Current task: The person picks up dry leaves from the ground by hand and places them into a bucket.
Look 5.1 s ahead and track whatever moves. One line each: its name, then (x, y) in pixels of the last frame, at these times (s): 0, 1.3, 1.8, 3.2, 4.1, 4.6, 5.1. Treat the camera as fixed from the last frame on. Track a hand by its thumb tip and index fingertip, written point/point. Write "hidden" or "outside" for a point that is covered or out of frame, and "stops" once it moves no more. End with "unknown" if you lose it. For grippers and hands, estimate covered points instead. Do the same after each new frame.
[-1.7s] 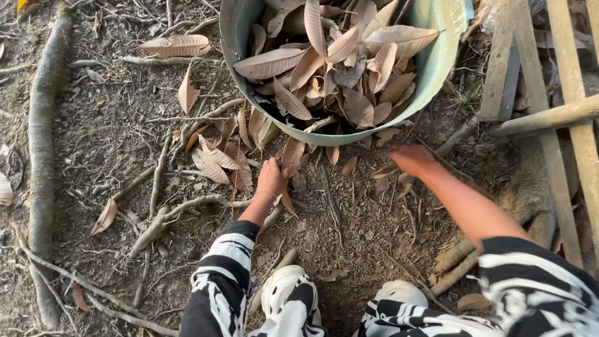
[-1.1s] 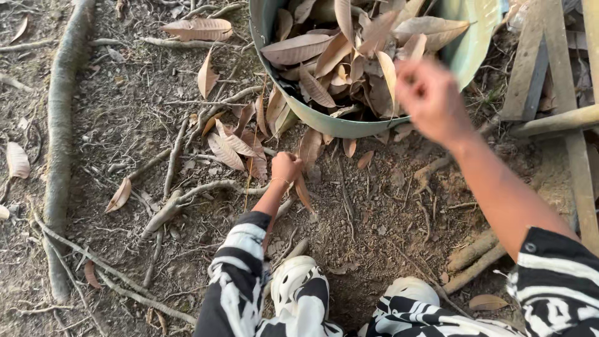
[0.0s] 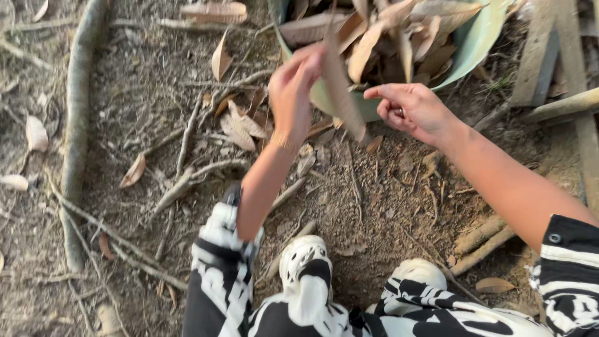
pale ribbed leaf: (238, 134) (242, 133) (265, 34) (336, 28) hidden hidden hidden
slender pale leaf: (248, 123) (243, 79) (322, 8) hidden hidden hidden hidden
broad brown leaf: (341, 84) (350, 46) stops
reddish ribbed leaf: (267, 143) (267, 143) (267, 143) (278, 134) (288, 58) hidden hidden
left hand: (315, 63)/(322, 51) (244, 148)/(249, 143) (265, 76)/(271, 60) (241, 125)/(244, 114) (210, 85)/(213, 64) (154, 170)/(145, 160) (153, 159)/(141, 146)
right hand: (381, 91)/(369, 99) (264, 125)/(256, 114) (325, 77)/(318, 62) (292, 133)/(287, 129) (334, 64)/(319, 61) (234, 121)/(225, 114) (268, 126)/(263, 117)

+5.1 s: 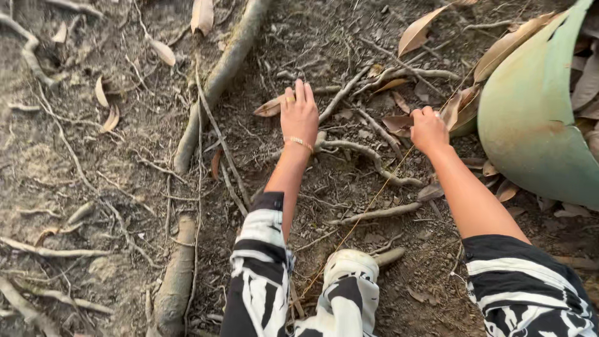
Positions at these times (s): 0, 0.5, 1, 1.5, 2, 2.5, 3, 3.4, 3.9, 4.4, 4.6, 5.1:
curled tan leaf: (270, 107) (267, 108) (271, 111) (460, 62) hidden hidden hidden hidden hidden hidden hidden hidden
dark brown leaf: (398, 124) (400, 99) (504, 57) hidden hidden hidden hidden hidden hidden hidden hidden hidden
narrow brown leaf: (463, 164) (463, 164) (463, 164) (463, 164) (463, 164) (463, 164) (467, 166) (553, 138) hidden hidden hidden hidden
small tan leaf scrap: (441, 179) (441, 179) (441, 179) (441, 179) (441, 179) (441, 179) (441, 179) (441, 179) (441, 179) (433, 179) (433, 180) (561, 184)
left hand: (306, 104)/(304, 85) (296, 94)/(296, 89) (296, 80)/(296, 82) (444, 33)/(445, 25) (589, 15)/outside (430, 109)/(432, 105) (443, 141)/(453, 132) (420, 118)/(429, 112) (559, 90)/(587, 76) (485, 118)/(500, 112) (430, 145)/(442, 138) (429, 170)/(434, 166)
right hand: (412, 129)/(414, 117) (411, 110)/(415, 108) (503, 85)/(511, 82) outside (545, 183)/(545, 173) (468, 189)/(476, 183) (471, 186)/(469, 175) (551, 184)/(560, 158) (500, 192)/(500, 183) (435, 184)/(442, 182) (441, 183)/(444, 184) (577, 180)/(580, 183)

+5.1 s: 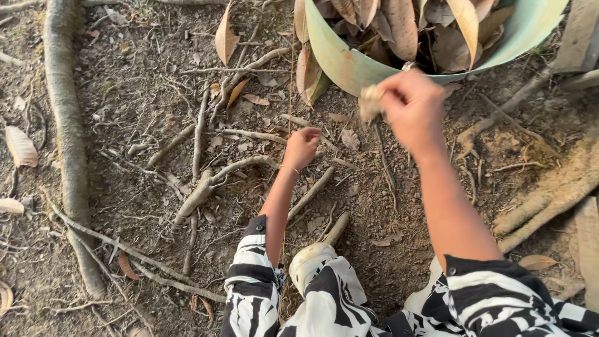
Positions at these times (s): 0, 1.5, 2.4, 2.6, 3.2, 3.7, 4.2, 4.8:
left hand: (316, 138)/(320, 132) (313, 118)/(314, 114) (280, 116)/(288, 117) (278, 97)/(285, 95) (345, 139)/(356, 131) (329, 136)/(335, 130) (309, 111)/(312, 109) (340, 16)/outside
right hand: (380, 89)/(383, 90) (383, 117)/(384, 116) (458, 80)/(454, 69) (408, 128)/(409, 123) (398, 127)/(395, 122) (405, 101)/(401, 97) (358, 115)/(356, 116) (403, 165)/(396, 168)

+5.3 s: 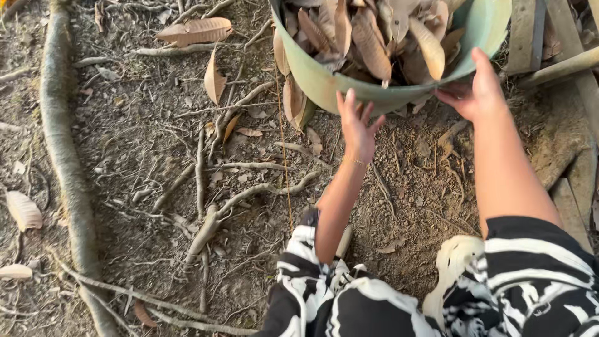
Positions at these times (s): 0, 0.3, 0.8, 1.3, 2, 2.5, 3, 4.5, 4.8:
green plastic bucket: (391, 39) (368, 25) outside stops
large ribbed tan leaf: (195, 32) (195, 32) (195, 32) (195, 32) (195, 32) (195, 32) (195, 32) (204, 20) outside
pointed peach leaf: (214, 79) (214, 79) (214, 79) (214, 79) (214, 79) (214, 79) (214, 79) (195, 76) (204, 79)
long green leaf: (307, 112) (307, 112) (307, 112) (305, 109) (308, 111) (326, 20) outside stops
oval pinkish-brown leaf: (293, 100) (293, 100) (293, 100) (293, 100) (293, 105) (294, 108) (299, 75) hidden hidden
left hand: (348, 94)/(337, 93) (307, 40)/(300, 29) (278, 72)/(274, 71) (282, 151)/(271, 152) (298, 78)/(298, 78) (304, 112)/(297, 121) (311, 94)/(308, 101) (208, 88)/(199, 80) (204, 87)/(197, 80)
right hand: (475, 51)/(490, 57) (418, 20)/(406, 19) (313, 60)/(307, 54) (322, 73)/(317, 72) (324, 85)/(324, 83) outside outside (251, 53)/(234, 36) (264, 15)/outside

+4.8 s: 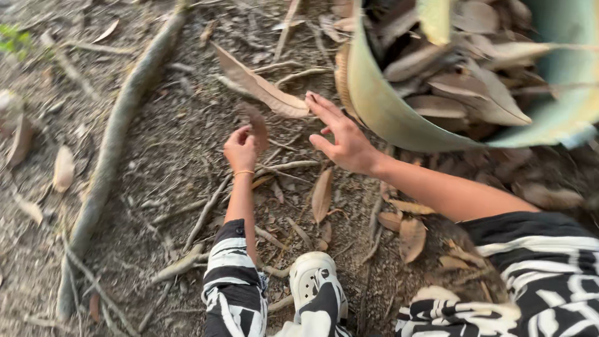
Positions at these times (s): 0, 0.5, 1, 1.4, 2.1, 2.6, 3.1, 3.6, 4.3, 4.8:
large ribbed tan leaf: (262, 86) (478, 76) (505, 98) hidden hidden hidden hidden hidden hidden hidden
pointed peach leaf: (256, 126) (436, 62) hidden hidden hidden hidden hidden hidden hidden hidden
narrow orange leaf: (256, 184) (256, 184) (256, 184) (260, 182) (266, 178) (280, 161) (487, 76) hidden hidden hidden
long golden ribbed leaf: (343, 80) (343, 80) (343, 80) (344, 82) (312, 114) (560, 71) hidden hidden hidden hidden
slim tan leaf: hidden hidden hidden hidden (302, 125) (306, 129) (306, 129) (306, 129) (317, 125) (463, 87)
left hand: (252, 136)/(249, 126) (409, 63)/(411, 39) (432, 60)/(432, 42) (276, 133)/(279, 128) (251, 182)/(250, 179) (288, 162)/(268, 166) (474, 71)/(462, 74) (277, 144)/(278, 144) (288, 196)/(277, 184) (292, 183)/(287, 183)
right hand: (316, 139)/(311, 100) (500, 120)/(514, 92) (443, 187)/(441, 165) (348, 144)/(356, 121) (334, 179)/(336, 140) (487, 144)/(543, 84) (464, 188)/(456, 163) (336, 172)/(328, 155) (322, 168)/(321, 141) (432, 154)/(441, 101)

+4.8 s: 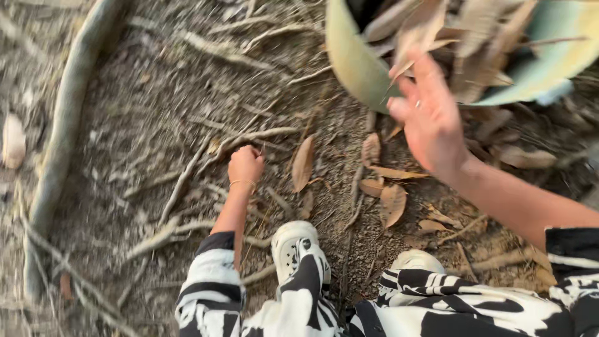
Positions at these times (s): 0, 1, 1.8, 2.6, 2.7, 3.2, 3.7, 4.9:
left hand: (263, 154)/(258, 154) (255, 126)/(253, 123) (253, 201)/(252, 193) (272, 125)/(267, 125) (305, 88)/(297, 88) (396, 50)/(380, 55) (303, 181)/(295, 179) (321, 153)/(315, 151)
right hand: (391, 110)/(401, 53) (299, 162)/(288, 153) (261, 169)/(258, 165) (311, 130)/(305, 129) (352, 99)/(350, 93) (448, 85)/(453, 70) (327, 151)/(328, 135) (461, 55)/(448, 58)

